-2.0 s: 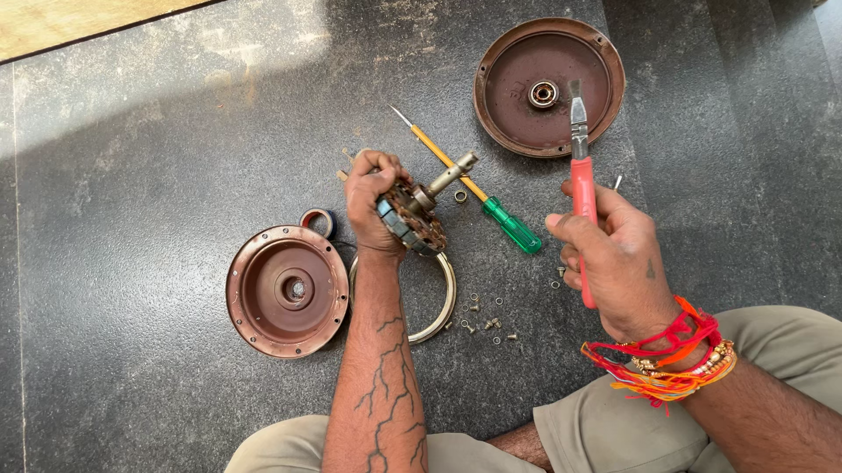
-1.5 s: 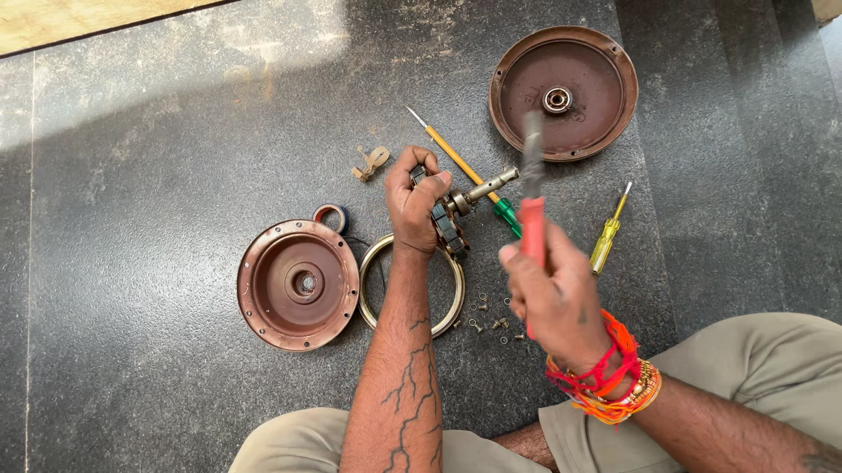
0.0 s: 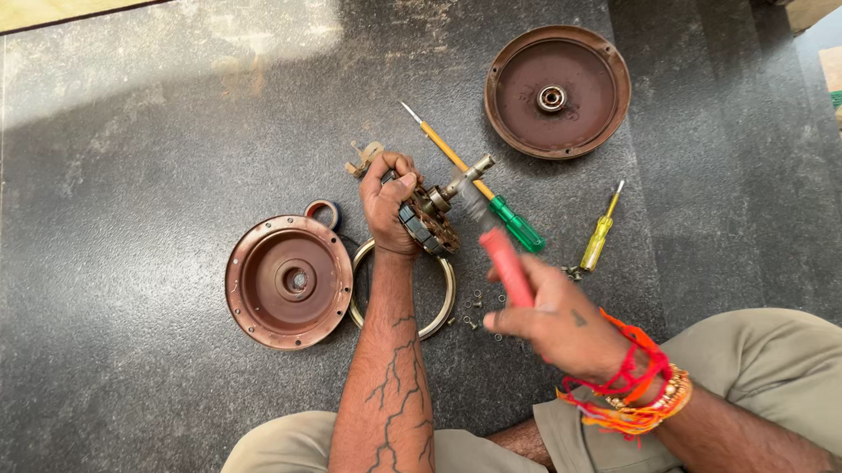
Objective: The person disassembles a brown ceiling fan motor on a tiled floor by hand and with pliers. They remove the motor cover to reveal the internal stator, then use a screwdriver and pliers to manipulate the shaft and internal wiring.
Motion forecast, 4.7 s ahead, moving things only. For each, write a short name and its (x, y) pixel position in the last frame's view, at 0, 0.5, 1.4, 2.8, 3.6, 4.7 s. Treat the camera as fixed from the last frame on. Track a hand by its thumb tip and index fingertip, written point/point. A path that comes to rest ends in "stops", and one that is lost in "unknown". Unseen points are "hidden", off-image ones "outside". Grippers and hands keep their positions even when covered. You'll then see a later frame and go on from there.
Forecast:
fan stator with copper coils and shaft: (426, 217) (423, 214) (411, 216) (402, 223) (403, 219) (405, 214)
red-handled pliers: (499, 252) (526, 214) (498, 221) (500, 228) (480, 270) (478, 258)
left hand: (405, 183)/(406, 176) (402, 183)/(403, 175) (378, 185)/(385, 176) (363, 189)/(375, 183) (365, 185)/(378, 179) (369, 184)/(381, 176)
right hand: (492, 321)/(498, 258) (499, 298)/(509, 245) (480, 297)/(485, 225) (497, 307)/(487, 226) (493, 331)/(506, 298) (483, 322)/(498, 262)

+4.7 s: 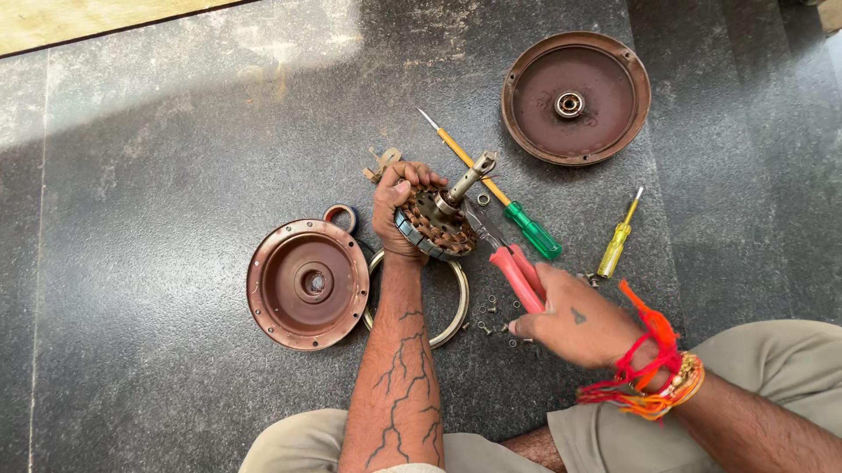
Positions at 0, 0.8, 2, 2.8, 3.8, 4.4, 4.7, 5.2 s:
fan stator with copper coils and shaft: (435, 218) (444, 216) (459, 219) (436, 211) (426, 238) (430, 247) (448, 253) (456, 254)
red-handled pliers: (508, 263) (519, 281) stops
left hand: (401, 188)/(413, 181) (411, 184)/(421, 177) (439, 183)/(442, 179) (388, 178)/(415, 177) (348, 197)/(443, 223) (438, 228)/(471, 229) (448, 219)/(491, 217) (379, 201)/(469, 186)
right hand: (511, 327)/(527, 267) (502, 270)/(486, 217) (492, 279)/(519, 261) (495, 261)/(505, 228) (509, 202)/(491, 186) (534, 232)/(525, 206) (538, 244)/(531, 216) (537, 229)/(528, 196)

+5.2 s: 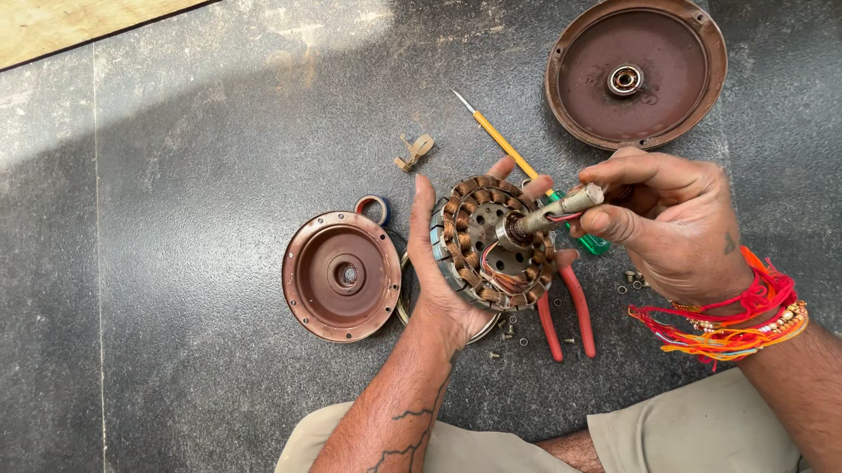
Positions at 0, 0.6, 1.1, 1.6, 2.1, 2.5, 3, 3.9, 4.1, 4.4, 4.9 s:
fan stator with copper coils and shaft: (495, 242) (517, 240) (526, 224) (548, 203) (543, 196) (545, 195) (548, 198) (553, 192) stops
left hand: (410, 183)/(511, 163) (445, 214)/(523, 147) (474, 188)/(487, 152) (535, 251)/(490, 158) (534, 252)/(485, 151) (538, 249)/(485, 147) (544, 246)/(489, 154) (527, 254)/(489, 144) (505, 241)/(489, 146) (491, 200)/(483, 147) (490, 196)/(481, 143)
right hand: (589, 217)/(580, 178) (583, 174)/(538, 188) (584, 206)/(549, 216) (608, 198)/(573, 178) (561, 255)/(561, 154) (566, 245)/(568, 158) (579, 236)/(564, 167) (574, 248)/(576, 145) (574, 251)/(575, 145) (595, 211)/(579, 142) (600, 196)/(580, 144)

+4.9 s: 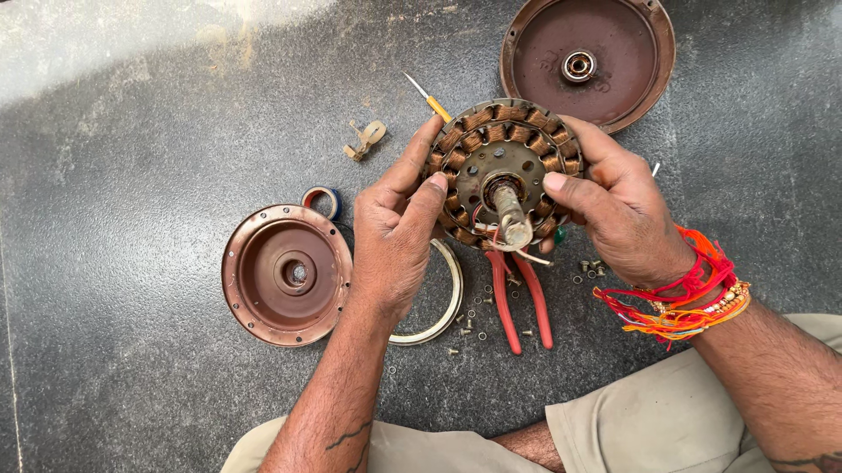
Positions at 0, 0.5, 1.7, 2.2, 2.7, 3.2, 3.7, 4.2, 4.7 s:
fan stator with copper coils and shaft: (504, 173) (498, 181) (488, 199) (483, 201) (484, 203) (487, 200) (486, 197) (493, 189) (500, 186)
left hand: (442, 180)/(432, 122) (438, 182)/(432, 125) (444, 189)/(440, 144) (447, 192)/(436, 149) (436, 181)/(435, 149) (427, 189)/(428, 146) (437, 183)/(427, 140) (446, 180)/(430, 136) (456, 181)/(434, 137)
right hand: (555, 178)/(535, 124) (543, 191)/(530, 126) (567, 238)/(506, 150) (547, 236)/(504, 156) (548, 233)/(499, 161) (540, 236)/(499, 163) (532, 230)/(495, 165) (522, 232)/(519, 131) (506, 236)/(528, 125)

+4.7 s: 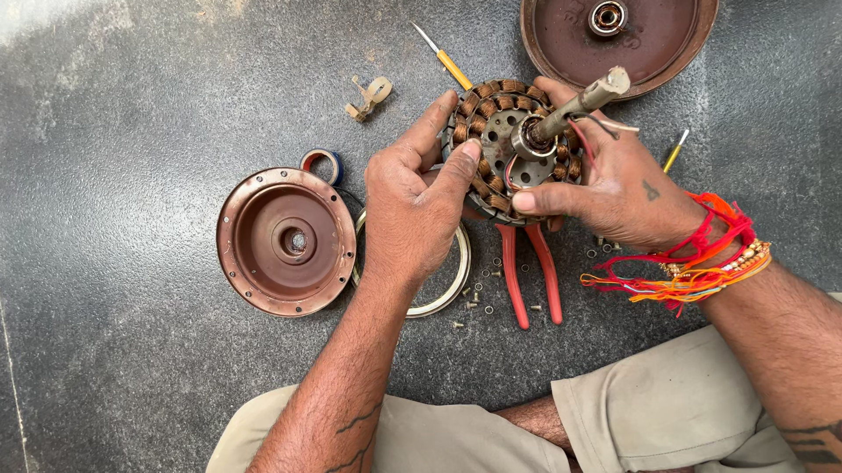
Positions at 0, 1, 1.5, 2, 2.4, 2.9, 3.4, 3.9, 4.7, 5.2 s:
fan stator with copper coils and shaft: (516, 151) (517, 141) (516, 140) (516, 142) (516, 143) (507, 162) (503, 160) (501, 146) (503, 140) (503, 138)
left hand: (470, 144)/(447, 96) (433, 131)/(455, 92) (430, 135)/(448, 98) (445, 148)/(452, 97) (490, 162)/(458, 98) (496, 159)/(473, 145) (487, 155)/(470, 145) (485, 165)/(470, 142) (458, 175)/(474, 156) (462, 175)/(480, 159)
right hand: (521, 205)/(547, 86) (539, 215)/(547, 63) (524, 218)/(546, 56) (524, 216)/(553, 60) (522, 217)/(551, 59) (518, 214)/(529, 84) (520, 216)/(532, 81) (541, 177)/(545, 94) (571, 156)/(572, 148) (566, 151)/(576, 150)

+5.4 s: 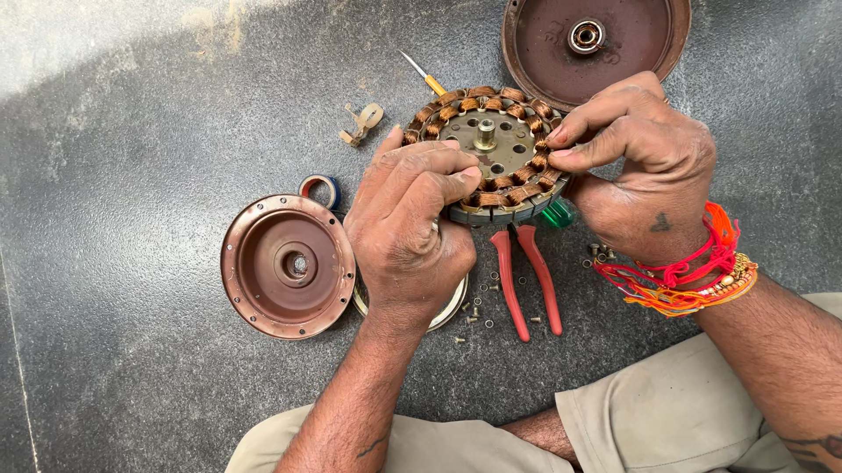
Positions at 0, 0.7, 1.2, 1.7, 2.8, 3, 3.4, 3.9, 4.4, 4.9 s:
fan stator with copper coils and shaft: (488, 154) (488, 177) (436, 190) (423, 187) (422, 184) (421, 185) (408, 178) (408, 173) (394, 169) (410, 166)
red-handled pliers: (518, 258) (518, 258) (518, 258) (511, 245) (579, 136) (593, 112) (512, 224) (525, 232) (520, 243) (530, 260)
left hand: (438, 198)/(468, 186) (487, 204)/(465, 172) (428, 178)/(407, 181) (412, 178)/(384, 183) (370, 156)/(384, 183) (414, 175)/(389, 173) (393, 165)/(376, 169) (407, 150)/(380, 160) (376, 152)/(368, 164) (387, 163)/(382, 156)
right hand: (549, 164)/(570, 167) (524, 182)/(528, 134) (516, 231)/(518, 215) (504, 279)/(532, 229) (574, 198)/(546, 114) (578, 235)/(554, 82) (524, 304)/(485, 263) (568, 282)/(559, 219) (550, 302)/(553, 229) (524, 172)/(540, 110)

